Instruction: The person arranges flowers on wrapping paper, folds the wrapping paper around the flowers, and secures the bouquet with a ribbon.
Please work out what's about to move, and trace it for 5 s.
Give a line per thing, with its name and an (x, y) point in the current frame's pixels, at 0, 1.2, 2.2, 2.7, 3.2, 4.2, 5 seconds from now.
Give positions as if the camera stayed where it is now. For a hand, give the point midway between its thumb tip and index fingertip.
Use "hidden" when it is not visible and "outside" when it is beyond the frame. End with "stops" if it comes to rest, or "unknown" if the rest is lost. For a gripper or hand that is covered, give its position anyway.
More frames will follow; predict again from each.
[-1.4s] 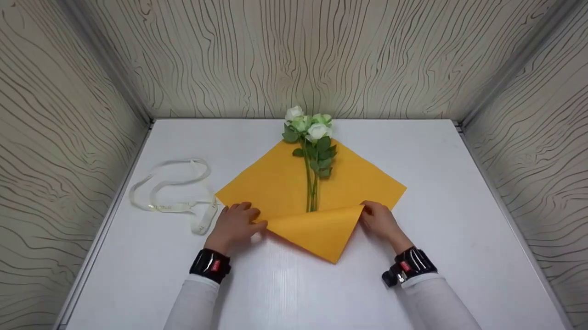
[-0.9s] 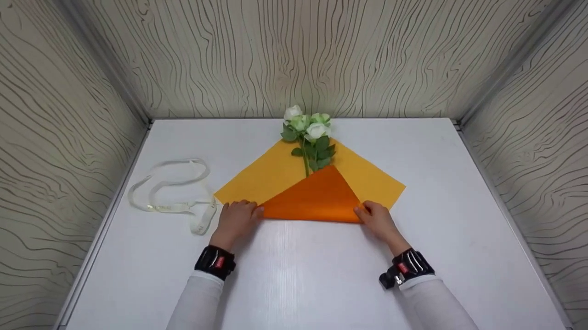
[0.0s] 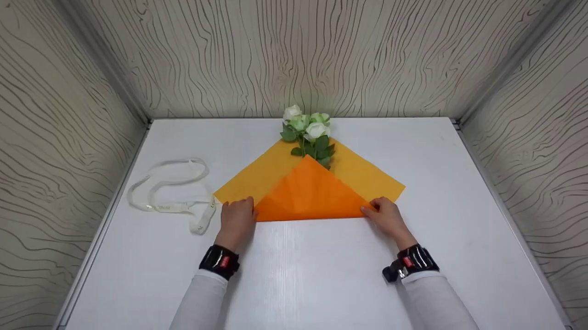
left hand: (262, 217) (305, 237) (287, 237) (264, 237) (315, 238) (289, 237) (264, 237)
right hand: (372, 216) (330, 223) (361, 231) (376, 229) (321, 235) (361, 233) (378, 230)

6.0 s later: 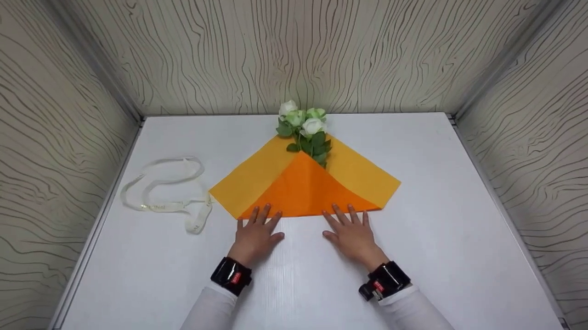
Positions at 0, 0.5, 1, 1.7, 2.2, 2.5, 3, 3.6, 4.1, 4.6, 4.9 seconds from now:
orange wrapping paper: (305, 183) (305, 183) (307, 183) (309, 182) (308, 182) (309, 182) (312, 180) (319, 178) (322, 176) stops
left hand: (289, 231) (251, 208) (247, 207) (255, 200) (269, 206) (270, 205) (287, 203) (309, 207) (309, 207) (316, 214) (318, 220)

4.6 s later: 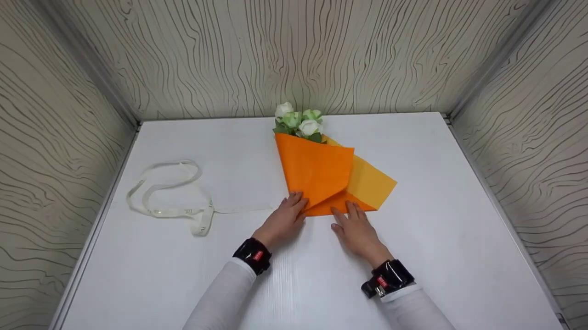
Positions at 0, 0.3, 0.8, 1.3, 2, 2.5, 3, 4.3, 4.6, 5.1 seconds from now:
orange wrapping paper: (322, 179) (322, 180) (320, 191) (322, 199) stops
bunch of white and green roses: (300, 129) (300, 129) (290, 141) (291, 148) stops
left hand: (313, 215) (315, 221) (316, 240) (317, 239) (302, 214) (291, 197) stops
right hand: (339, 225) (339, 225) (348, 222) (321, 224) stops

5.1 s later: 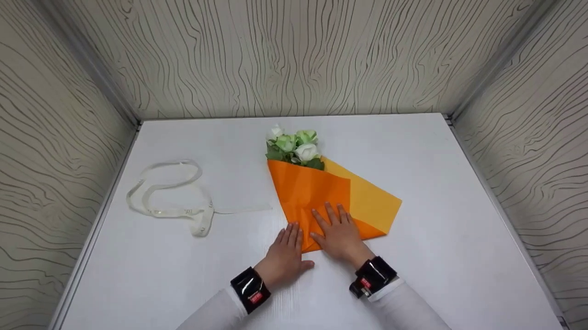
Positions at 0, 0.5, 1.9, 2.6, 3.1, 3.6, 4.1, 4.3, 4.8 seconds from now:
left hand: (315, 254) (305, 240) (283, 191) (285, 193) (299, 221) (311, 253) (310, 258) (310, 250) (311, 248)

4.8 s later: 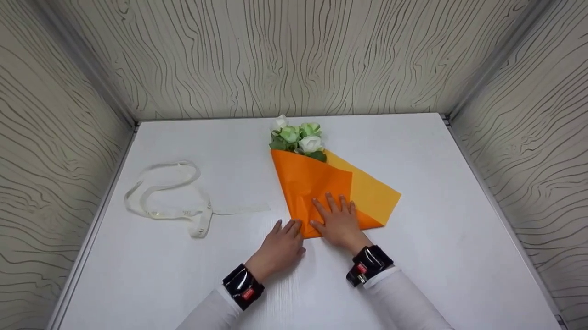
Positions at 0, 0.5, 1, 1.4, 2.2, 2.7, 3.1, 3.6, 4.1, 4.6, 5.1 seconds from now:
orange wrapping paper: (324, 192) (323, 191) (324, 191) (323, 191) (318, 188) (307, 185) (301, 185) (294, 187) stops
left hand: (310, 248) (322, 239) (323, 240) (323, 241) (320, 243) (319, 245) (316, 228) (312, 229) (308, 233) (304, 244) (308, 255)
right hand: (320, 219) (332, 224) (355, 250) (350, 247) (339, 234) (321, 235) (317, 239) (316, 240) (317, 228) (313, 228) (308, 226)

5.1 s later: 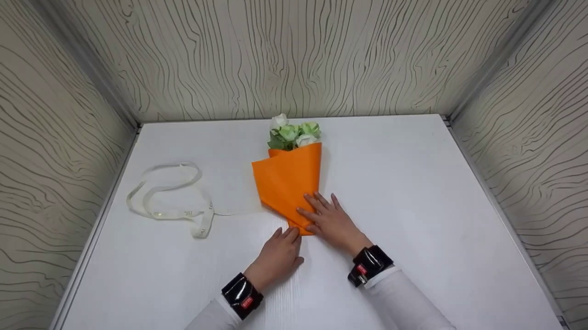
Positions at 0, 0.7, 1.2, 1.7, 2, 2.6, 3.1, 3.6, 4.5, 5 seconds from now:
orange wrapping paper: (293, 184) (292, 184) (293, 190) (291, 197) stops
bunch of white and green roses: (294, 138) (294, 138) (298, 142) (299, 149) stops
left hand: (309, 255) (308, 254) (301, 235) (301, 240) (300, 240) (300, 243) (300, 243) (299, 243) (302, 235) (301, 234)
right hand: (309, 226) (297, 220) (299, 222) (307, 230) (309, 230) (313, 254) (312, 258) (320, 231) (319, 230) (307, 238)

